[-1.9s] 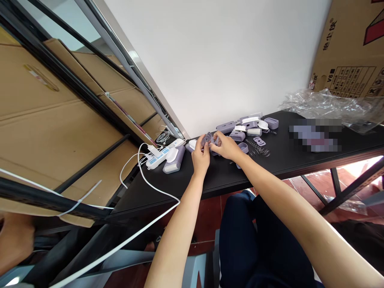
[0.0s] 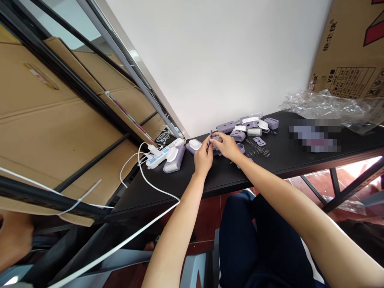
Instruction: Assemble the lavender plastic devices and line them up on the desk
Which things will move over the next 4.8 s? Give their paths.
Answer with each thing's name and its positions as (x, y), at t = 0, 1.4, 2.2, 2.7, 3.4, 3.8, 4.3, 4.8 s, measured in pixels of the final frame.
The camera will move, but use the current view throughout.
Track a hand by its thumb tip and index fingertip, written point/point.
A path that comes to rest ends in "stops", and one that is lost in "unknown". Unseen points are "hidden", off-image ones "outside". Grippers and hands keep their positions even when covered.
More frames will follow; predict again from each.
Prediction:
left hand: (212, 144)/(211, 136) (212, 145)/(211, 137) (212, 145)/(212, 137) (212, 144)/(212, 137) (213, 144)/(212, 136) (212, 143)/(212, 139) (207, 142)/(208, 142) (206, 140)/(207, 143)
right hand: (212, 140)/(211, 137) (212, 139)/(212, 139) (212, 140)/(213, 140) (212, 139)/(213, 138) (213, 136)/(215, 133) (213, 137)/(215, 135) (215, 132)/(212, 137) (219, 141)/(214, 134)

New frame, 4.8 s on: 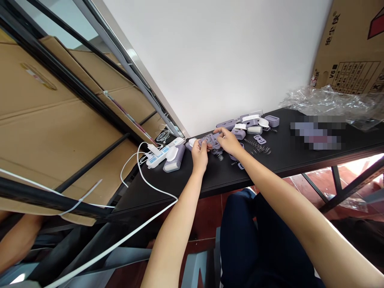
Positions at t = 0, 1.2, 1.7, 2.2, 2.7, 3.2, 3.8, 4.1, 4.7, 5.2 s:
left hand: (205, 139)/(207, 142) (208, 140)/(208, 135) (209, 140)/(208, 135) (208, 140)/(207, 135) (209, 140)/(207, 137) (209, 139)/(208, 137) (212, 144)/(207, 134) (214, 142)/(209, 135) (207, 140)/(207, 142) (210, 139)/(207, 140)
right hand: (219, 139)/(213, 133) (212, 142)/(207, 136) (212, 142)/(208, 136) (211, 142)/(208, 136) (211, 143)/(206, 137) (211, 142)/(207, 137) (211, 142)/(207, 136) (212, 139)/(209, 136) (222, 135)/(222, 137) (236, 142)/(239, 143)

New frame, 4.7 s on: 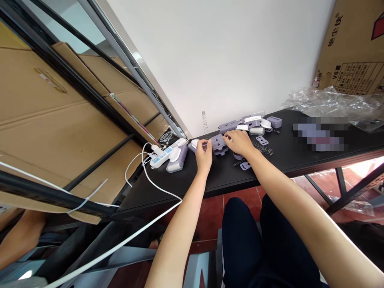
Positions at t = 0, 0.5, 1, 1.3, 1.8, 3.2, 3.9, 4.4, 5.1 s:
lavender end cap: (238, 154) (238, 154) (236, 153) (238, 144) (238, 145) (238, 123) (237, 124) (236, 125) (234, 128)
left hand: (210, 141)/(209, 143) (212, 140)/(210, 141) (209, 140)/(211, 139) (206, 140)/(209, 138) (206, 141)/(209, 138) (213, 142)/(217, 139) (213, 142)/(217, 139) (216, 142)/(217, 140) (222, 145)/(221, 143)
right hand: (225, 136)/(224, 138) (238, 143)/(242, 144) (239, 147)/(239, 147) (244, 130)/(243, 130) (234, 149)/(234, 143) (245, 122)/(243, 123) (240, 127)/(239, 121) (238, 129)/(237, 121) (236, 131)/(235, 123)

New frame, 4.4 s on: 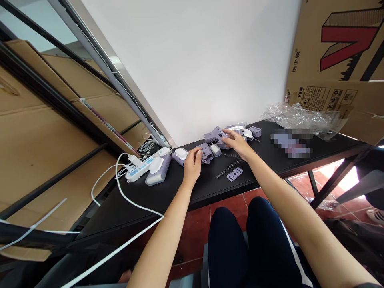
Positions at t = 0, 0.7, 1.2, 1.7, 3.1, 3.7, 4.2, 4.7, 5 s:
open lavender housing shell: (205, 153) (205, 152) (205, 152) (205, 152) (205, 152) (205, 153) (205, 152) (212, 158) (211, 158)
lavender end cap: (220, 134) (218, 137) (218, 136) (217, 137) (213, 139) (217, 138) (238, 127) stops
left hand: (200, 152)/(202, 149) (206, 155)/(206, 152) (207, 155)/(206, 152) (207, 155)/(206, 152) (206, 155)/(206, 151) (206, 154)/(205, 150) (207, 157)/(207, 153) (208, 156)/(210, 154) (189, 156)/(190, 152)
right hand: (222, 138)/(221, 131) (220, 141)/(219, 132) (220, 140)/(219, 132) (219, 140)/(218, 133) (217, 145)/(215, 136) (217, 143)/(218, 134) (234, 129)/(238, 128) unknown

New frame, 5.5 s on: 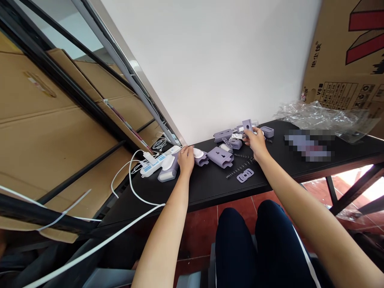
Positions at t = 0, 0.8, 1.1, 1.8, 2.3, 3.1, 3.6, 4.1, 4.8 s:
lavender end cap: (247, 126) (245, 127) (245, 127) (243, 127) (240, 127) (235, 129) (235, 128) (218, 128) (210, 135)
lavender device body with white oval: (198, 156) (200, 158) (199, 162) (203, 162) (199, 156) (201, 155) (201, 155) (194, 153) (196, 154)
left hand: (190, 148)/(193, 147) (195, 152)/(193, 153) (196, 154)/(194, 156) (209, 169)/(201, 148) (205, 161)/(195, 148) (209, 160)/(197, 149) (209, 160)/(197, 148) (202, 155)/(189, 147) (205, 157)/(192, 148)
right hand: (244, 129)/(249, 129) (244, 129)/(246, 130) (244, 130)/(246, 130) (243, 129)/(245, 131) (240, 129)/(241, 131) (234, 132)/(236, 132) (234, 130)/(238, 130) (217, 129)/(221, 128) (210, 140)/(212, 130)

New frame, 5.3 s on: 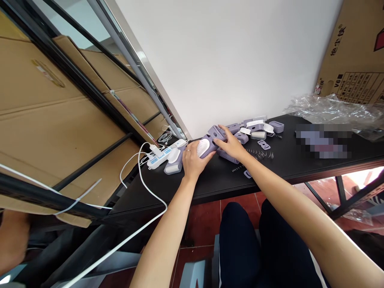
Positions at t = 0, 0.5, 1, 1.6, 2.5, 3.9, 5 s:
lavender end cap: (216, 133) (218, 134) (218, 134) (219, 134) (220, 136) (217, 138) (191, 134)
lavender device body with white oval: (204, 147) (205, 147) (205, 147) (207, 148) (208, 148) (208, 148) (195, 151)
left hand: (212, 152)/(200, 141) (213, 152)/(201, 141) (214, 152)/(200, 142) (215, 153)/(202, 142) (215, 154)/(204, 143) (216, 155)/(204, 144) (186, 141)/(192, 143)
right hand: (214, 140)/(217, 126) (214, 142)/(218, 126) (214, 140)/(217, 127) (213, 140)/(218, 129) (215, 141)/(218, 129) (216, 137)/(214, 129) (223, 137)/(220, 137)

